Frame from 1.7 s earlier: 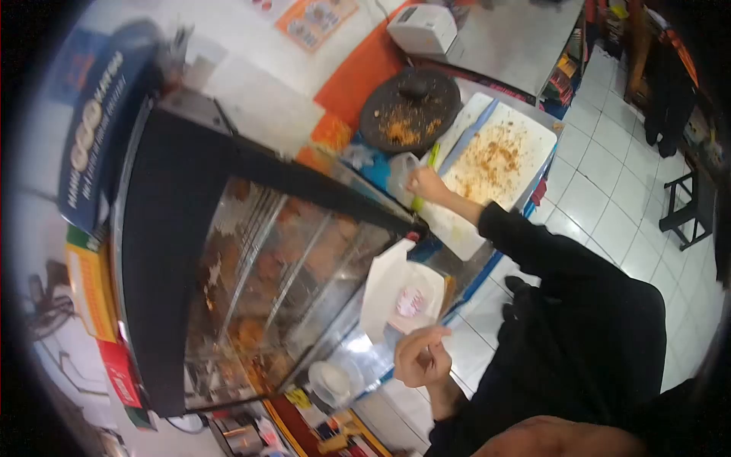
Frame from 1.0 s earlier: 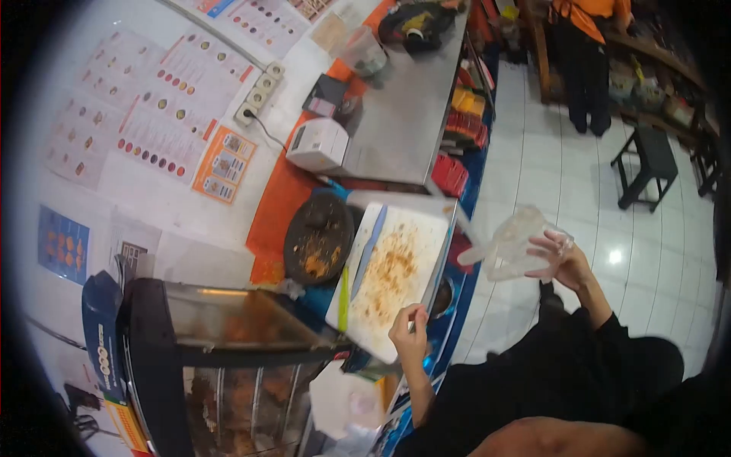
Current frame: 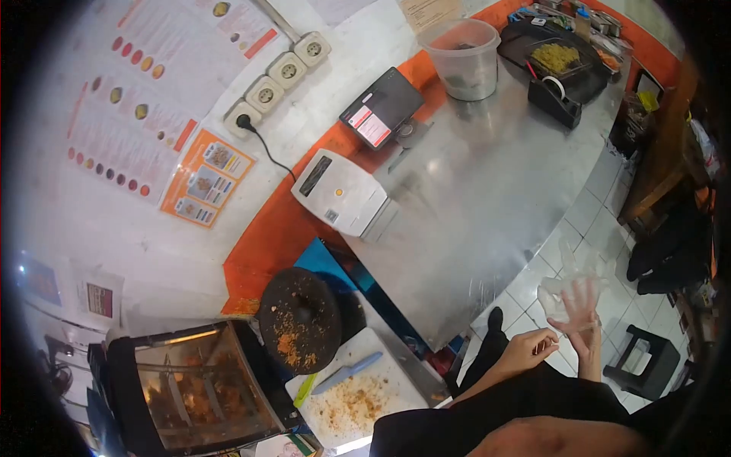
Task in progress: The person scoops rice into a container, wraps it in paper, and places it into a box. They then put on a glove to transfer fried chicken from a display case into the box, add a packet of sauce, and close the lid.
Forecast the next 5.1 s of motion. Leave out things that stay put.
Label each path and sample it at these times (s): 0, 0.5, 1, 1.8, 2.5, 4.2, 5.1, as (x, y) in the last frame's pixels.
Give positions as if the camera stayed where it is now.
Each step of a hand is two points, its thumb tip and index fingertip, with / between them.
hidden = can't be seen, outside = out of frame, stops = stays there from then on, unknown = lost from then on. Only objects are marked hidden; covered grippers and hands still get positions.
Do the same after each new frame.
sliding glass display case door: hidden hidden hidden hidden hidden (207, 433) (222, 409)
left hand: (555, 346)/(554, 340) (544, 216)/(537, 212) (538, 166)/(534, 164) (546, 346)/(540, 345) outside (194, 455)/(191, 456) outside
right hand: (595, 312)/(589, 278) (535, 182)/(521, 170) (486, 136)/(469, 152) (473, 285)/(449, 309) outside outside (188, 438)/(186, 433)

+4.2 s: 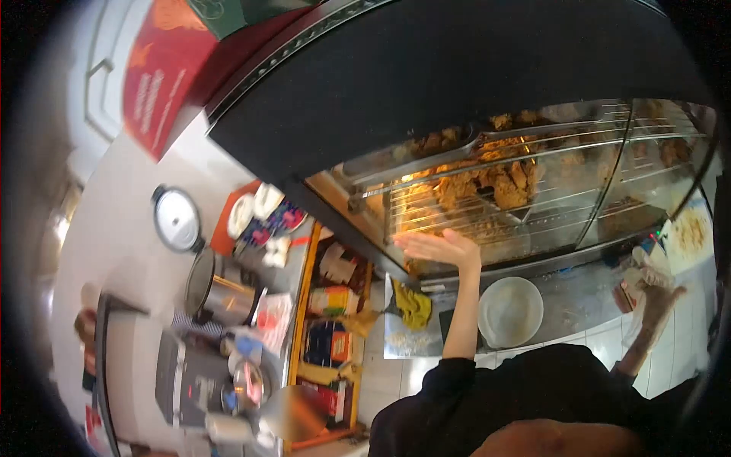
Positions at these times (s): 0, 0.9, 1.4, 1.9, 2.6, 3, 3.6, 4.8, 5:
fried chicken piece: hidden (467, 187) (438, 211) (630, 318) (657, 262) stops
sliding glass display case door: (491, 206) (546, 197) stops
left hand: (449, 227)/(405, 233) (471, 332)/(481, 320) (361, 329)/(369, 316) (456, 335)/(462, 317) (614, 314)/(616, 303) outside (374, 391)/(363, 377) (441, 378)/(443, 365) (406, 394)/(405, 384)
right hand: (668, 284)/(649, 261) (445, 184)/(467, 168) (439, 215)/(433, 195) (655, 324)/(643, 300) (675, 277)/(678, 262) (632, 298)/(641, 266) (440, 192)/(439, 173) (423, 223)/(426, 207) (381, 225)/(394, 211)

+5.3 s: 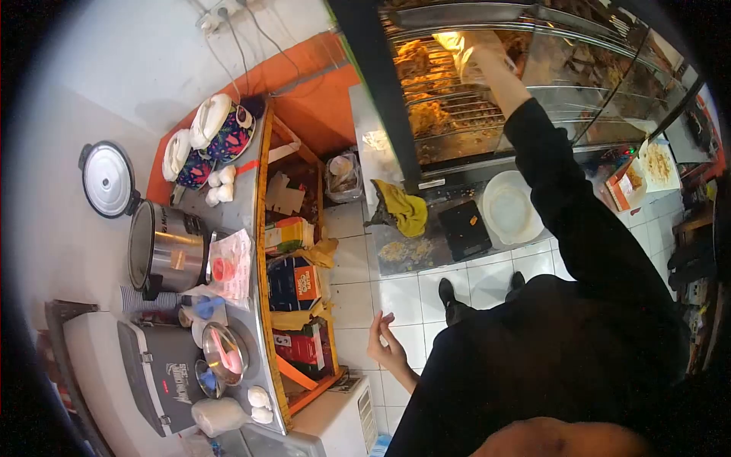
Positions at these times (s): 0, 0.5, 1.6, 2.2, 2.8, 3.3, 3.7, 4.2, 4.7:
fried chicken piece: hidden hidden (505, 44) (540, 87) (662, 199) (657, 175) (656, 169) (657, 164) (652, 168)
left hand: (382, 324)/(380, 313) (342, 341)/(341, 331) (350, 319)/(351, 309) (368, 304)/(371, 295) (469, 243)/(465, 233) (619, 199)/(615, 199) (613, 183)/(606, 180) (617, 179)/(612, 176) (614, 188)/(607, 181)
right hand: (444, 52)/(449, 39) (463, 57)/(463, 42) (469, 71)/(461, 51) (539, 84)/(505, 72) (637, 208)/(635, 200) (632, 195)/(633, 181) (634, 191)/(636, 178) (635, 182)/(634, 176) (632, 181)/(633, 180)

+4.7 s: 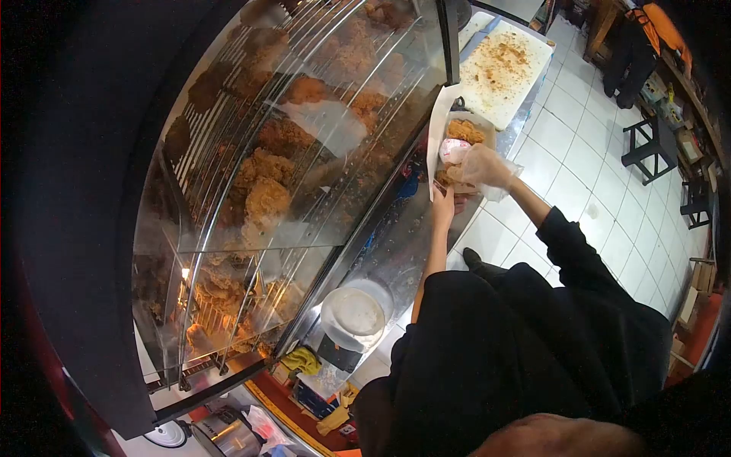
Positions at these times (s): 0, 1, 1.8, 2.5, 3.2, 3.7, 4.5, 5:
fried chicken piece: (450, 175) (447, 186) (446, 190) (449, 188) (452, 185) stops
sliding glass display case door: (268, 189) (268, 189) (268, 189) (268, 189) (268, 189) (268, 189) (241, 287) (227, 308)
left hand: (450, 185)/(440, 180) (449, 188)/(434, 180) (460, 194)/(437, 182) (459, 193)/(430, 181) (467, 195)/(437, 184) (373, 261)/(370, 249) (250, 322)/(223, 343) (240, 346)/(220, 364)
right hand: (457, 175)/(460, 167) (446, 165)/(448, 162) (440, 184)/(446, 170) (446, 184)/(442, 173) (454, 176)/(452, 170) (531, 137)/(524, 129) (534, 135)/(518, 125) (506, 164)/(496, 128)

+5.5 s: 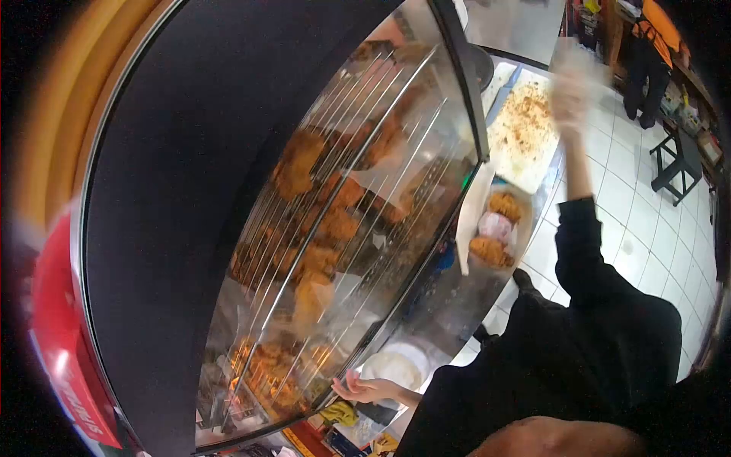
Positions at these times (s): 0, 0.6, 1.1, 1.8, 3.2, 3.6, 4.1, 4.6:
white paper takeaway box: (493, 226) (493, 226) (492, 229) (488, 234) (598, 56) (556, 23) (527, 5) outside
paper-wrapped rice ball: (496, 227) (496, 227) (496, 227) (493, 235) (598, 54) (556, 22) (526, 5) (523, 1)
fried chicken piece: (504, 207) (504, 207) (504, 207) (510, 222) (610, 59) (565, 23) (531, 3) outside
fried chicken piece: (490, 251) (490, 251) (490, 251) (481, 255) (590, 51) (549, 22) (524, 7) (521, 4)
left hand: (350, 380)/(332, 383) (428, 315)/(424, 312) (495, 267)/(487, 271) (472, 265)/(470, 267) (588, 65)/(586, 69) (550, 31)/(549, 35) (528, 13)/(527, 16) (528, 10)/(526, 14)
right hand: (560, 98)/(551, 96) (475, 140)/(476, 153) (502, 125)/(492, 133) (526, 225)/(528, 223) (622, 59)/(623, 62) (573, 21)/(576, 25) outside/(539, 3) outside

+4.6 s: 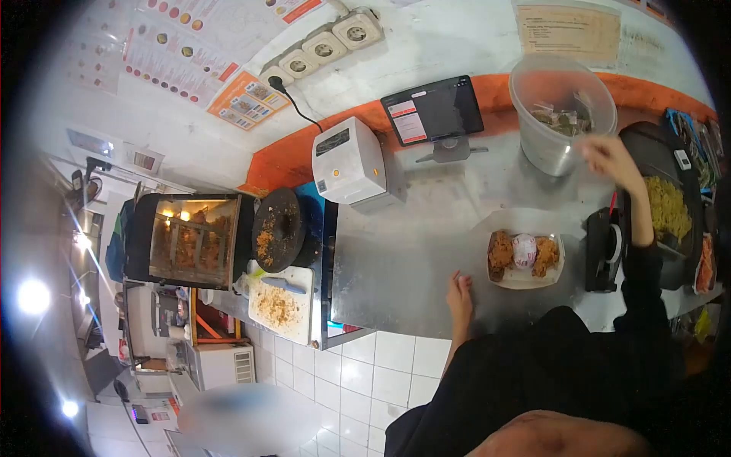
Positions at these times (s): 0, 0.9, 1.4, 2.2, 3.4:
small clear sauce packet: hidden (563, 115) (584, 116) (532, 234) (527, 237)
right hand: (582, 155)/(579, 154) (552, 95)/(566, 103) (587, 120)/(585, 100) (540, 231)/(542, 221) (555, 260)/(552, 247)

